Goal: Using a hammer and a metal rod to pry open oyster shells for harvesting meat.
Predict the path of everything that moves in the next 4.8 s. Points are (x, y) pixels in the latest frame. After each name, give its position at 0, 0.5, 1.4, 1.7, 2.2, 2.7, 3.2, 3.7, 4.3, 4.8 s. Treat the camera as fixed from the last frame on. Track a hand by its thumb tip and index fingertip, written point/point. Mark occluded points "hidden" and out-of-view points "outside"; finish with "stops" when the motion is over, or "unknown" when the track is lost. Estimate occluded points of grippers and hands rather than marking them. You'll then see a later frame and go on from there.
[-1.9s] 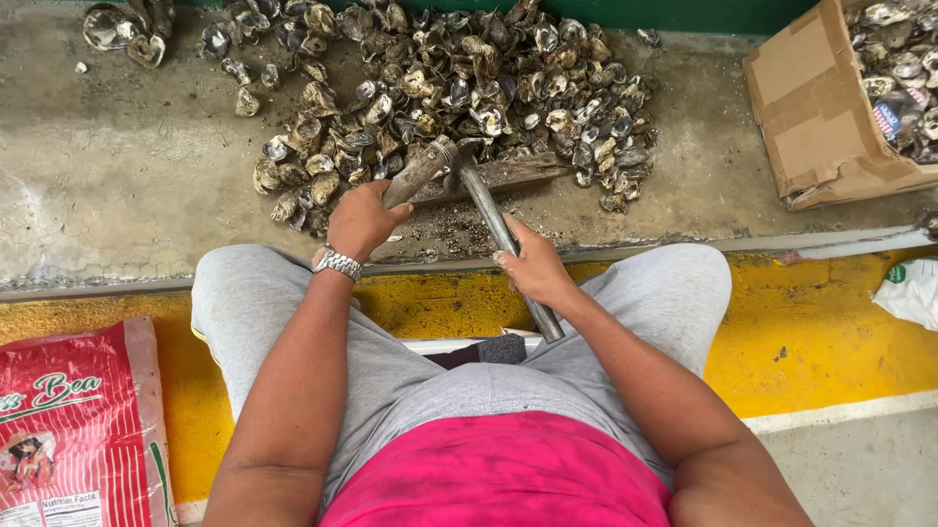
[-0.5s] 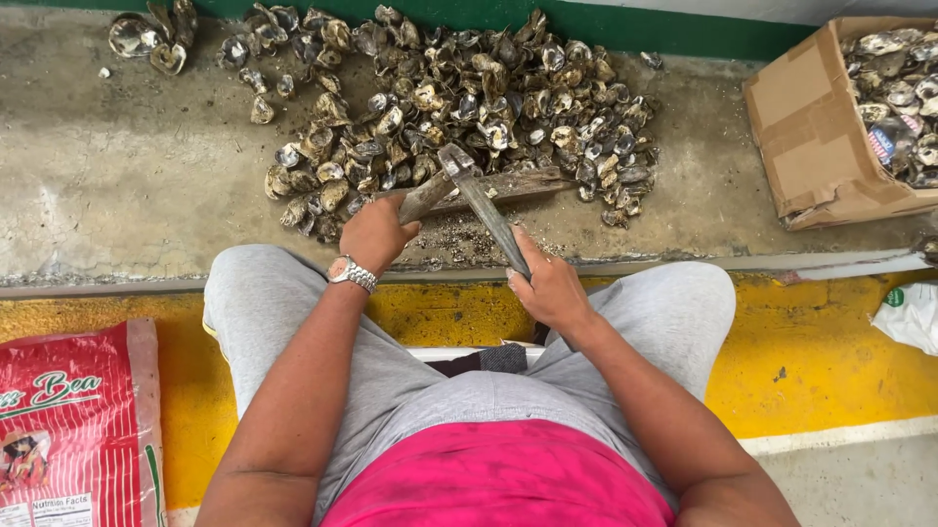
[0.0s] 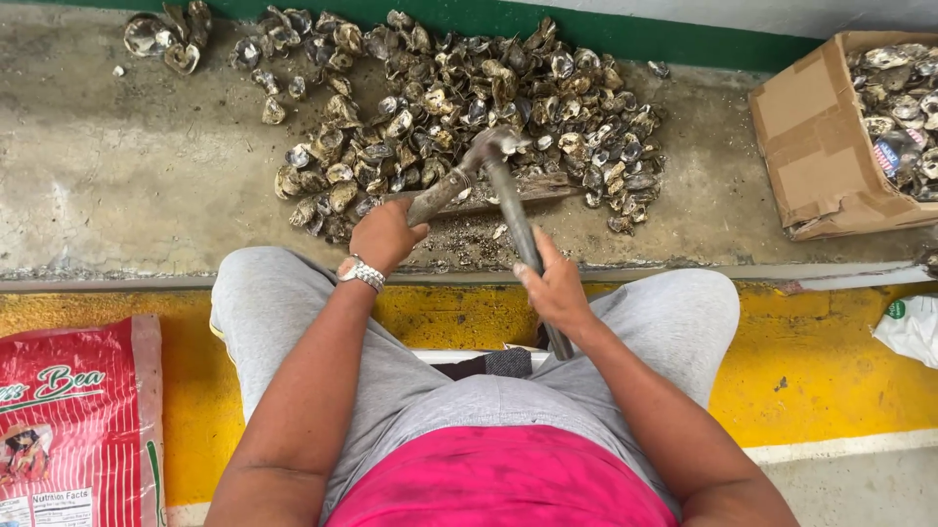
metal claw hammer: (513, 214) (550, 185) stops
thick cylindrical punch rod: (438, 195) (446, 176) (475, 198) (476, 200) (427, 156) (456, 186) (440, 203) (434, 204) (442, 193) (439, 176)
small oyster shell: hidden (480, 170) (533, 189) (534, 189) (686, 157) hidden hidden hidden hidden hidden
small gray oyster shell: hidden hidden hidden hidden hidden hidden hidden hidden (383, 110) (473, 202)
left hand: (428, 232)/(413, 214) (440, 213)/(416, 191) (457, 226)/(445, 214) (458, 228)/(450, 217) (424, 192)/(404, 180) (448, 217)/(426, 203) (451, 219)/(431, 215) (444, 216)/(433, 211) (445, 219)/(427, 210) (441, 213)/(415, 211)
right hand: (520, 267)/(530, 223) (542, 190)/(537, 190) (528, 192)/(526, 195) (530, 195)/(533, 199) (718, 135)/(725, 121) (558, 152)/(551, 141) (382, 125)/(372, 120) (383, 141)/(367, 115) (409, 114)/(405, 106) (491, 210)/(490, 197)

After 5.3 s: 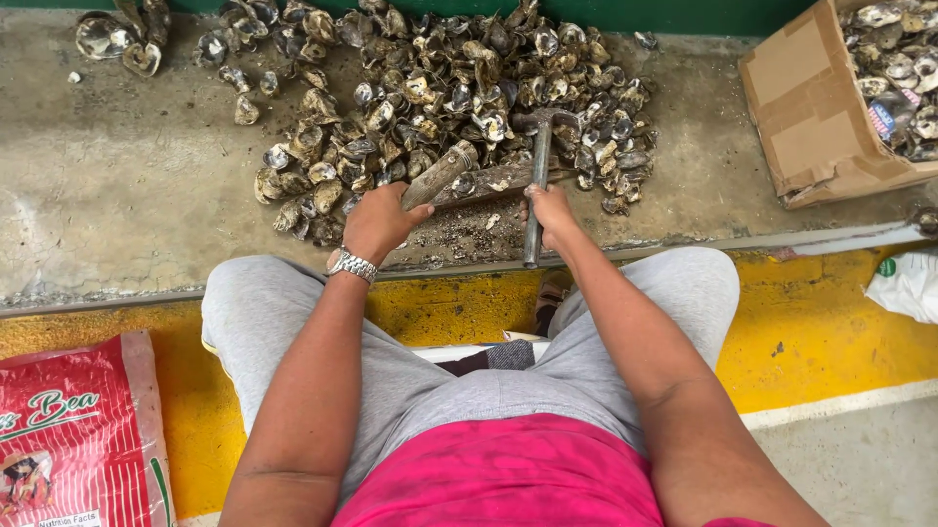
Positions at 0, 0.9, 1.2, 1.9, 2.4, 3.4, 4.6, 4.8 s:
metal claw hammer: (538, 176) (517, 177) (517, 182) (516, 184) (498, 207) (540, 180) (518, 167) (518, 167)
thick cylindrical punch rod: (437, 176) (441, 178) (439, 179) (440, 175) (438, 203) (435, 185) (453, 181) (457, 182)
small gray oyster shell: (465, 184) (465, 184) (465, 184) (465, 184) (465, 184) (467, 183) (507, 174) (512, 171)
left hand: (434, 212)/(405, 194) (434, 215)/(410, 211) (433, 216)/(405, 213) (432, 221)/(408, 210) (435, 228)/(412, 216) (428, 225)/(406, 193) (430, 217)/(420, 182) (436, 216)/(428, 187)
right hand: (525, 191)/(524, 193) (539, 243)/(555, 190) (536, 251)/(553, 201) (540, 256)/(551, 203) (531, 259)/(535, 208) (526, 188)/(524, 185) (502, 176)/(501, 162) (510, 177)/(506, 168)

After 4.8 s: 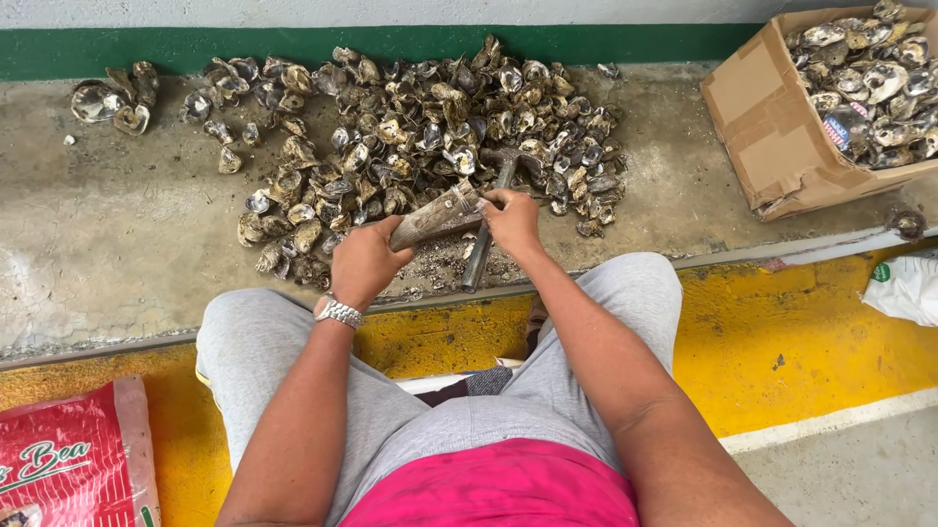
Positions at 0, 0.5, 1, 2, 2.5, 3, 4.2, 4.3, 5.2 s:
thick cylindrical punch rod: (432, 217) (403, 186) (403, 193) (413, 223) (403, 233) (402, 231) (389, 199) (388, 197) (404, 212)
small gray oyster shell: (482, 205) (485, 176) (617, 160) hidden hidden hidden hidden hidden hidden
dark pearly oyster shell: hidden hidden hidden (336, 136) (341, 141) (340, 144) (461, 205) (455, 210) hidden
left hand: (414, 251)/(405, 223) (411, 231)/(405, 214) (395, 230)/(378, 206) (412, 249)/(398, 243) (409, 248)/(397, 241) (408, 247)/(398, 238) (390, 239)/(378, 235) (388, 237)/(370, 231) (402, 245)/(383, 250)
right hand: (485, 208)/(482, 200) (498, 188)/(493, 183) (633, 133)/(631, 127) (353, 120)/(346, 118) (349, 166)/(366, 160) (345, 145)/(343, 147) (463, 218)/(455, 207) (465, 227)/(455, 216) (385, 125)/(383, 119)

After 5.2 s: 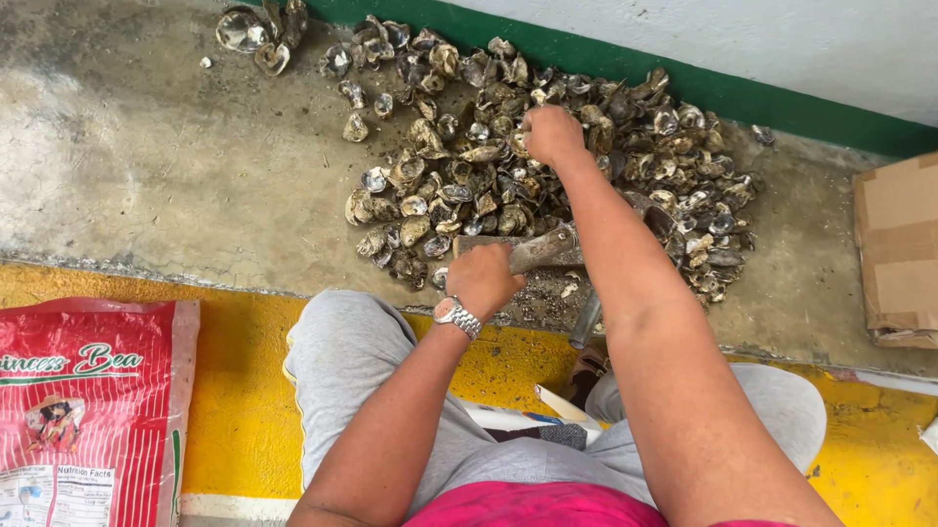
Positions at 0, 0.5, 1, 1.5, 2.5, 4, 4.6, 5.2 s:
metal claw hammer: (613, 268) (613, 268) (613, 268) (632, 266) (603, 298) (629, 263) stops
thick cylindrical punch rod: (538, 250) (524, 238) (531, 265) (531, 264) (528, 268) (551, 277) (565, 276) (541, 249)
pale rough oyster shell: (523, 141) (609, 186) (569, 261) (563, 270) hidden (597, 272) (604, 268) hidden
left hand: (525, 284)/(502, 281) (504, 275)/(489, 263) (508, 302)/(499, 276) (511, 306)/(491, 279) (517, 301)/(492, 294) (541, 318)/(511, 307) (547, 319)/(524, 300) (535, 287)/(506, 262)
right hand: (528, 140)/(527, 133) (608, 191)/(605, 180) (577, 265)/(562, 220) (622, 264)/(624, 258) (618, 356)/(620, 305) (594, 275)/(601, 239) (602, 267)/(599, 257) outside

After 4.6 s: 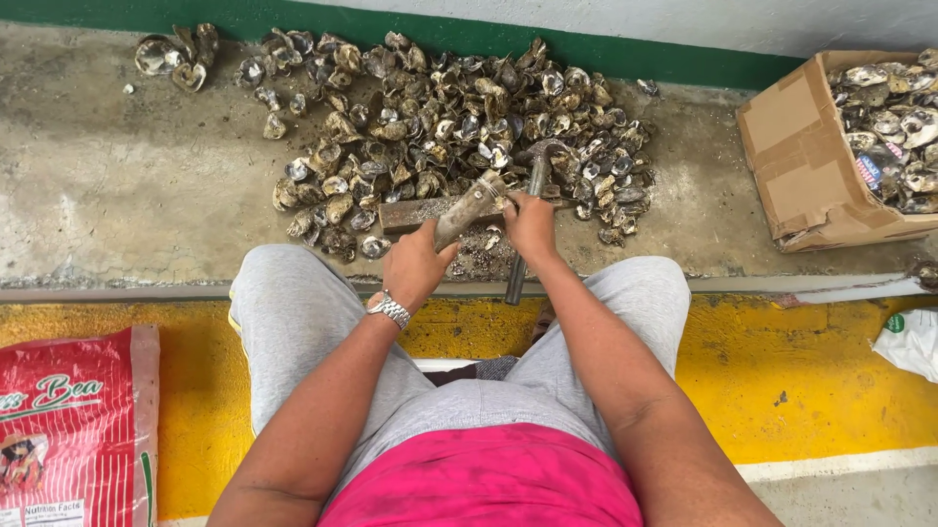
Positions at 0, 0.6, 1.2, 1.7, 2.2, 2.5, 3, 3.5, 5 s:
metal claw hammer: (529, 209) (529, 209) (529, 209) (529, 209) (529, 209) (529, 209) (529, 209) (529, 209) (529, 233)
thick cylindrical punch rod: (466, 209) (445, 192) (454, 196) (445, 207) (425, 214) (435, 203) (439, 191) (445, 198) (461, 205)
white-lined oyster shell: hidden hidden hidden hidden (330, 64) (345, 69) (481, 187) (480, 206) (480, 206)
left hand: (455, 249)/(435, 238) (444, 226)/(417, 210) (451, 230)/(426, 223) (451, 231)/(432, 233) (442, 225)/(423, 230) (442, 229)/(423, 231) (443, 224)/(421, 223) (439, 234)/(420, 217) (447, 241)/(424, 235)
right hand: (509, 207)/(508, 200) (750, 143)/(760, 133) (561, 181)/(554, 167) (389, 126)/(385, 123) (343, 75)/(335, 66) (355, 88)/(349, 66) (487, 212)/(478, 167) (512, 218)/(518, 173) (531, 265)/(539, 244)

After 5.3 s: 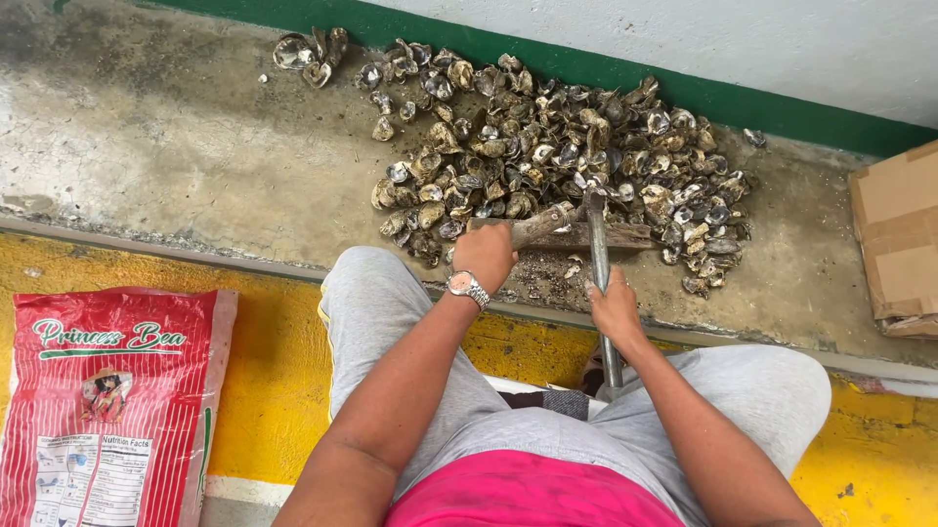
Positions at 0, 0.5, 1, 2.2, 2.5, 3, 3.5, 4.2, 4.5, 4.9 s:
metal claw hammer: (599, 263) (607, 251) (586, 265) (601, 235) stops
thick cylindrical punch rod: (538, 225) (535, 223) (528, 228) (533, 222) (539, 226) (543, 226) (547, 226) (513, 190) (525, 200) (536, 206)
white-lined oyster shell: (563, 228) (563, 228) (563, 228) (571, 215) (584, 217) (580, 212) (588, 212) (731, 168) outside hidden
left hand: (518, 259)/(496, 248) (513, 256)/(491, 247) (510, 255)/(493, 244) (513, 251)/(498, 239) (515, 255)/(500, 243) (520, 257)/(504, 250) (526, 258)/(509, 247) (500, 226)/(486, 221) (508, 234)/(498, 230) (521, 241)/(505, 234)
right hand: (591, 287)/(600, 274) (599, 292)/(615, 258) (587, 305)/(597, 276) (599, 227)/(613, 252) (578, 227)/(578, 210) (582, 225)/(577, 207) (582, 219)/(581, 206) (740, 185)/(741, 162) (796, 188)/(790, 178) (681, 195)/(675, 189)

